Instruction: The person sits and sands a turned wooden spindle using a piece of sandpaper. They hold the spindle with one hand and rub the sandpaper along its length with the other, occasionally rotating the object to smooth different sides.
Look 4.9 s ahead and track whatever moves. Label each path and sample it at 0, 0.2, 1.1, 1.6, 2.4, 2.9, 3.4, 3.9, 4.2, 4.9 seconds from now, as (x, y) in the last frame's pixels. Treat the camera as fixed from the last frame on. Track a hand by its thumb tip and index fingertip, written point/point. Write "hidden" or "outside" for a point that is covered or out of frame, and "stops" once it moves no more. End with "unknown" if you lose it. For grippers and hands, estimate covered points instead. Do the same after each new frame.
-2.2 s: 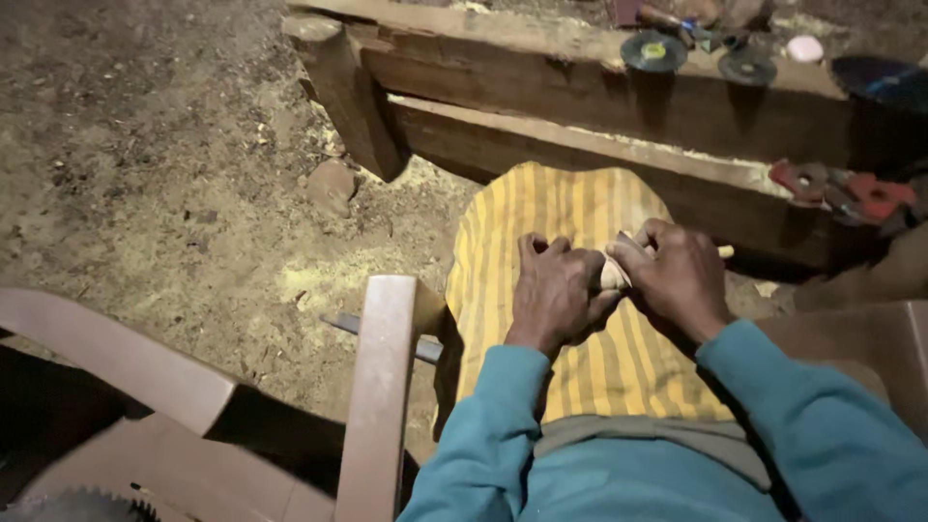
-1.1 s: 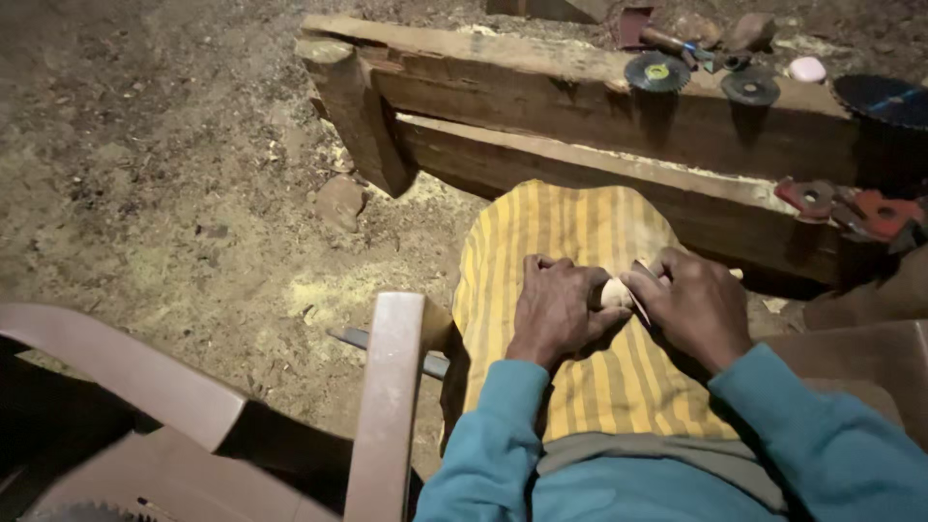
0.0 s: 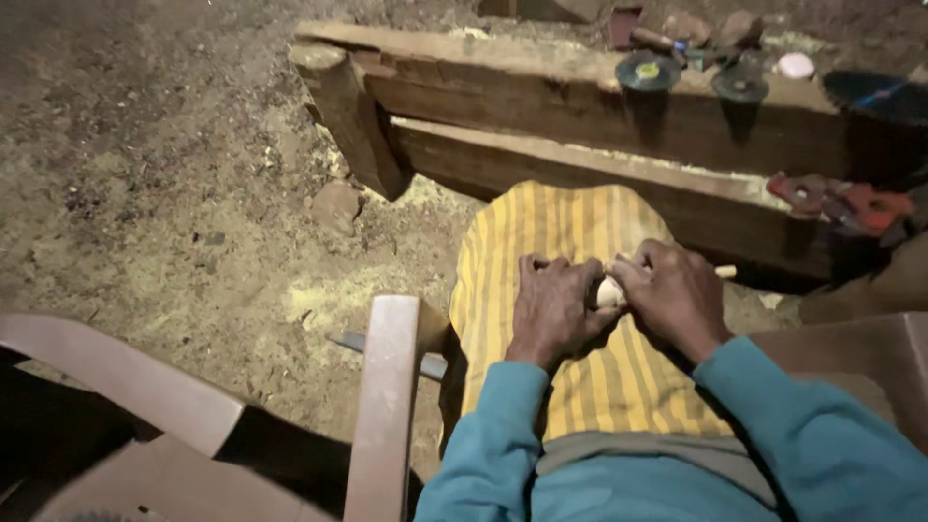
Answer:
folded piece of sandpaper: (624, 271) (627, 293) (628, 294) (629, 279) (622, 281) (617, 281) (623, 288) (623, 287) (625, 293) (621, 282)
left hand: (621, 314)/(599, 293) (618, 315)/(596, 295) (625, 318)/(595, 301) (623, 320)/(597, 305) (614, 311)/(598, 298) (621, 319)/(599, 294) (621, 321)/(599, 307) (625, 323)/(599, 314) (622, 322)/(599, 309) (621, 322)/(598, 302)

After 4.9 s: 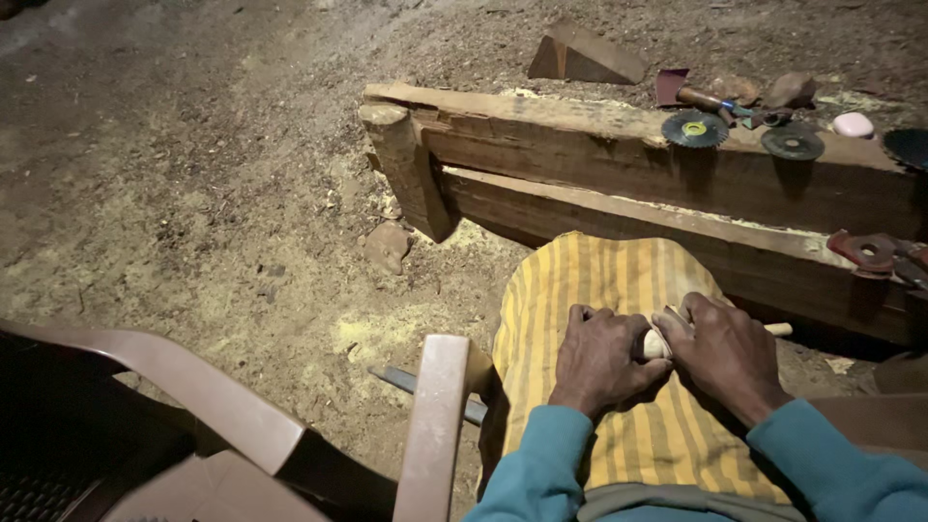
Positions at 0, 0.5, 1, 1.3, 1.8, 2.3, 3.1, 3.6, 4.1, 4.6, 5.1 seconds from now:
turned wooden spindle: (657, 344) (656, 342) (655, 342) (655, 342) (654, 343) (657, 349) (664, 354) (662, 346) (661, 350) (662, 329) (647, 286)
folded piece of sandpaper: (667, 326) (667, 324) (666, 324) (666, 324) (672, 337) (678, 345) (677, 335) (682, 345) (673, 341) (765, 292) (781, 278)
left hand: (667, 367)/(643, 346) (667, 361)/(642, 347) (669, 359)/(645, 343) (667, 359)/(645, 342) (667, 361)/(642, 348) (672, 367)/(648, 347) (674, 373)/(648, 350) (668, 370)/(648, 347) (663, 366)/(641, 341) (658, 355)/(639, 329) (658, 308)/(625, 288)
right hand: (659, 319)/(689, 332) (661, 321)/(689, 333) (661, 320)/(687, 334) (659, 317)/(689, 328) (668, 332)/(681, 327) (672, 331)/(684, 323) (670, 329)/(692, 324) (670, 329)/(689, 325) (669, 329)/(694, 333) (769, 274)/(765, 274) (807, 273)/(776, 259)

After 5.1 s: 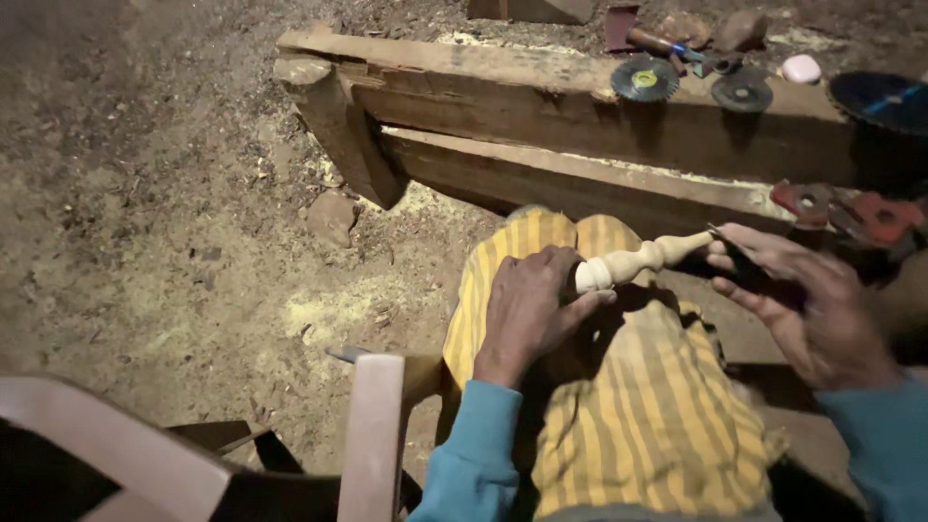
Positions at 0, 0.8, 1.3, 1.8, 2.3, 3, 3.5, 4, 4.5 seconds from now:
turned wooden spindle: (597, 273) (559, 255) (535, 221) (556, 201) (560, 263) (538, 302) (536, 303) (533, 305) (551, 307)
folded piece of sandpaper: (742, 257) (661, 224) (653, 240) (663, 242) (735, 233) (647, 273) (602, 291) (573, 304) (576, 312)
left hand: (610, 298)/(574, 276) (576, 274)/(551, 242) (540, 245)/(522, 220) (565, 224)/(542, 199) (567, 288)/(545, 266) (541, 324)/(514, 293) (546, 329)/(525, 301) (545, 321)/(524, 294) (563, 316)/(538, 301)
right hand: (771, 252)/(738, 233) (647, 240)/(647, 229) (639, 252)/(641, 243) (655, 252)/(654, 240) (743, 222)/(732, 200) (643, 263)/(648, 224) (603, 284)/(602, 265) (572, 298)/(575, 290) (573, 300)/(578, 298)

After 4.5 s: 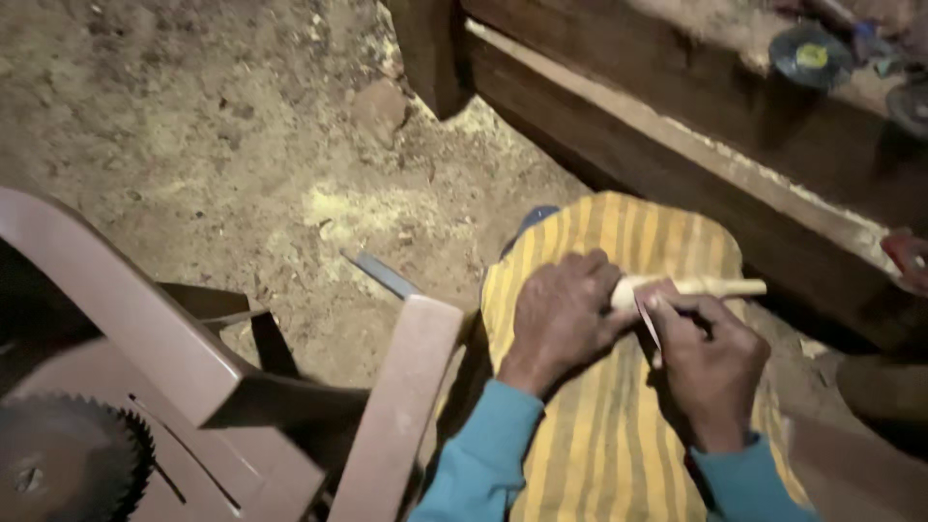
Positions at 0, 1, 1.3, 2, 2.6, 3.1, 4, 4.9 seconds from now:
turned wooden spindle: (629, 294) (651, 303) (649, 302) (646, 314) (654, 328) (656, 319) (662, 311) (663, 295)
folded piece of sandpaper: (654, 307) (668, 300) (663, 297) (663, 325) (667, 334) (672, 315) (670, 297) (666, 284)
left hand: (641, 309)/(614, 284) (645, 324)/(632, 302) (645, 326)/(632, 299) (658, 320)/(634, 297) (651, 339)/(637, 308) (651, 341)/(640, 307) (658, 337)/(650, 305) (651, 321)/(645, 290)
right hand: (658, 294)/(661, 292) (665, 287)/(667, 282) (663, 293)/(664, 293) (663, 308)/(667, 301) (669, 329)/(664, 313) (670, 301)/(677, 302) (678, 307)/(676, 299) (671, 275)/(676, 275)

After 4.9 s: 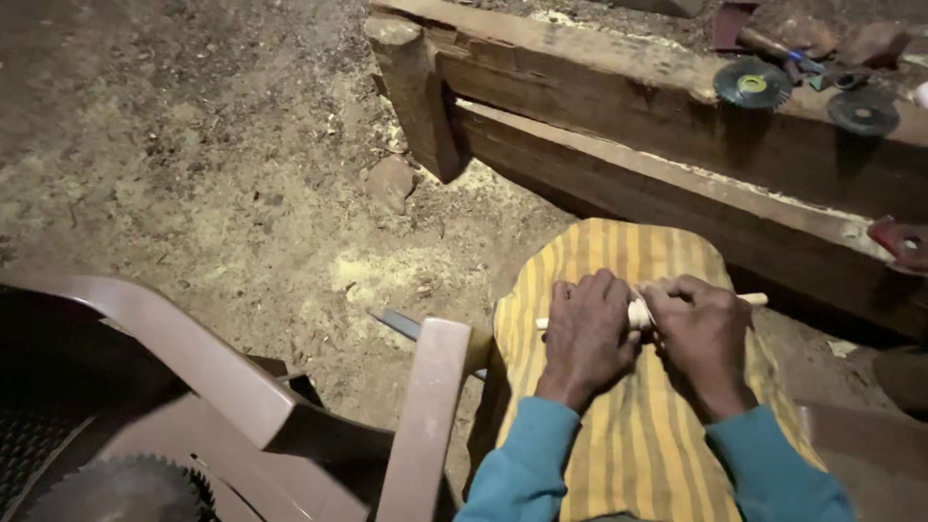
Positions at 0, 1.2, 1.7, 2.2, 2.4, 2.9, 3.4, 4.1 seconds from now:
turned wooden spindle: (642, 312) (639, 314) (642, 328) (647, 323) (647, 335) (647, 332) stops
folded piece of sandpaper: (645, 303) (647, 313) (650, 319) (652, 315) (659, 347) (657, 332) (657, 323) (656, 317)
left hand: (637, 337)/(625, 309) (637, 340)/(623, 314) (642, 345)/(627, 309) (649, 347)/(633, 320) (650, 350)/(634, 328) (650, 349)/(636, 324) stops
right hand: (647, 294)/(652, 294) (644, 303)/(654, 305) (649, 297)/(660, 298) (655, 302)/(669, 307) (659, 324)/(671, 327) (658, 325)/(674, 329) (657, 301)/(666, 301) (655, 307)/(670, 311)

